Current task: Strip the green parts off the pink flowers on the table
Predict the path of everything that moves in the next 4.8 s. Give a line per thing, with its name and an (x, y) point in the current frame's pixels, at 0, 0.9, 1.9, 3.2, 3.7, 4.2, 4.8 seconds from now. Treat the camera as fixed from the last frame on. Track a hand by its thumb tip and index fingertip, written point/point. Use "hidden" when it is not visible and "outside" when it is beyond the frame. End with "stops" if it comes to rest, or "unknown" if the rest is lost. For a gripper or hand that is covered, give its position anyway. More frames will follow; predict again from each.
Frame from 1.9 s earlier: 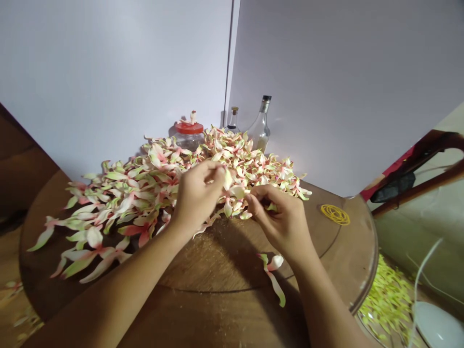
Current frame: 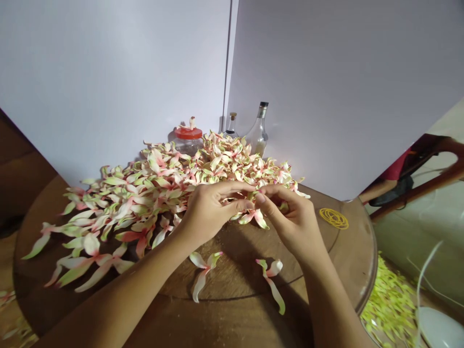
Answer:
pink and green flower stack: (252, 208) (252, 207) (183, 167) (231, 201) (225, 200) (228, 199) (238, 200)
pink and green three-petal flower: hidden hidden (293, 183) (231, 258) stops
left hand: (255, 205)/(257, 189) (246, 193)/(248, 193) (180, 160)/(180, 166) (238, 189)/(242, 190) (233, 186)/(237, 187) (231, 183)/(237, 177) (236, 188)/(244, 180)
right hand: (255, 198)/(255, 204) (257, 196)/(253, 203) (296, 187)/(295, 193) unknown

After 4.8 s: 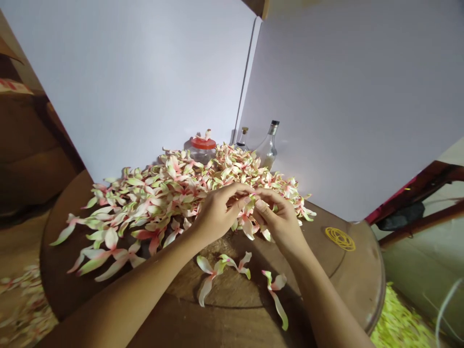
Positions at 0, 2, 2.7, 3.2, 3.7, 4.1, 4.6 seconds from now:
pink and green flower stack: (249, 211) hidden (254, 212) (250, 207) (251, 206) (242, 197) (213, 175)
left hand: (248, 199)/(255, 193) (263, 238)/(289, 229) (253, 200)/(250, 201) (249, 202)/(249, 200) (248, 200)/(250, 199) (242, 193)/(244, 194) (208, 169)/(212, 168)

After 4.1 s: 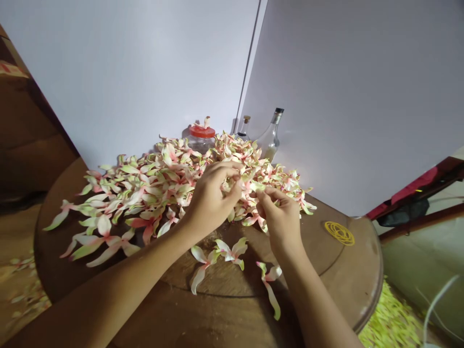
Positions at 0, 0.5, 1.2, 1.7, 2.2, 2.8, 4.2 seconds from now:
pink and green flower stack: (239, 188) (207, 161) (240, 200) (248, 212) (248, 207) (246, 207) (206, 154)
pink and green three-petal flower: hidden (272, 210) (254, 291) stops
left hand: (239, 182)/(242, 183) (202, 155)/(206, 154) (245, 191)/(243, 177) (256, 217)/(256, 205) (257, 208)/(262, 202) (255, 206)/(253, 205) (252, 183)/(248, 181)
right hand: (256, 190)/(254, 199) (272, 187)/(270, 195) (258, 193)/(257, 200) (282, 190)/(275, 183) (264, 195)/(248, 179) (269, 191)/(241, 177) (273, 188)/(277, 188)

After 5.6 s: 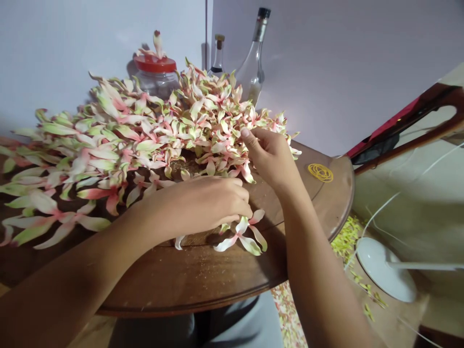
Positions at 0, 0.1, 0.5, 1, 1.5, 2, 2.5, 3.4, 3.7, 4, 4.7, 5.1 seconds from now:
pink and green flower stack: (254, 222) (255, 221) (242, 195) (236, 166) (230, 155) (229, 153) (228, 155) (219, 144) (187, 102) (146, 92) (226, 143) (224, 147)
left hand: (239, 211)/(244, 224) (243, 208)/(244, 221) (238, 182)/(247, 191) (234, 149)/(241, 153) (234, 138)/(239, 116) (234, 134)/(231, 127) (231, 138)/(227, 138) (214, 124)/(218, 128) (161, 83)/(180, 92) (116, 58)/(143, 80) (223, 129)/(227, 123) (229, 132)/(223, 135)
right hand: (243, 128)/(252, 155) (242, 126)/(250, 153) (238, 128)/(237, 152) (244, 125)/(237, 135) (221, 150)/(235, 144) (218, 151)/(231, 146) (217, 149)/(231, 147) (222, 137)/(226, 147) (257, 114)/(250, 127) (292, 108)/(282, 130) (233, 128)/(231, 124) (230, 132)/(230, 132)

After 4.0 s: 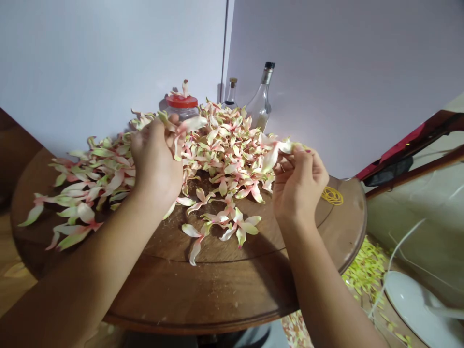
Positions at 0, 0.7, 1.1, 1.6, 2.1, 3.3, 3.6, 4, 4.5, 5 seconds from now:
pink and green flower stack: (180, 130) (240, 170) (238, 173) (239, 173) (240, 172) (239, 168) (239, 168) (224, 161) (217, 155) (231, 176)
pink and green three-petal flower: hidden hidden hidden hidden hidden hidden hidden (242, 173) (229, 220) (226, 267)
left hand: (163, 110)/(177, 121) (238, 159)/(242, 155) (244, 162)/(237, 163) (243, 164)/(237, 167) (240, 162)/(238, 168) (246, 160)/(239, 167) (240, 158)/(236, 169) (223, 147)/(219, 162) (215, 134)/(216, 147) (235, 158)/(229, 170)
right hand: (295, 144)/(288, 160) (247, 159)/(245, 154) (244, 161)/(244, 161) (243, 162)/(245, 163) (244, 161)/(244, 162) (243, 161)/(245, 161) (241, 162)/(242, 162) (247, 160)/(244, 164) (228, 196)/(232, 205) (232, 173)/(238, 169)

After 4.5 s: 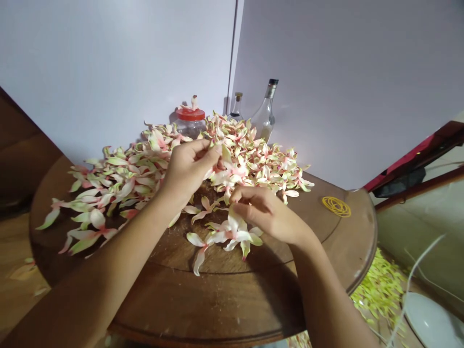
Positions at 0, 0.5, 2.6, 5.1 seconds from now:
pink and green flower stack: (223, 166) (237, 186) (195, 146) hidden
pink and green three-petal flower: (234, 230) (230, 279) (230, 279) hidden
left hand: (222, 148)/(222, 158) (240, 170)/(235, 180) (202, 138)/(206, 140) (180, 305)/(184, 299)
right hand: (233, 206)/(237, 215) (237, 184)/(243, 180) (289, 171)/(288, 176) outside

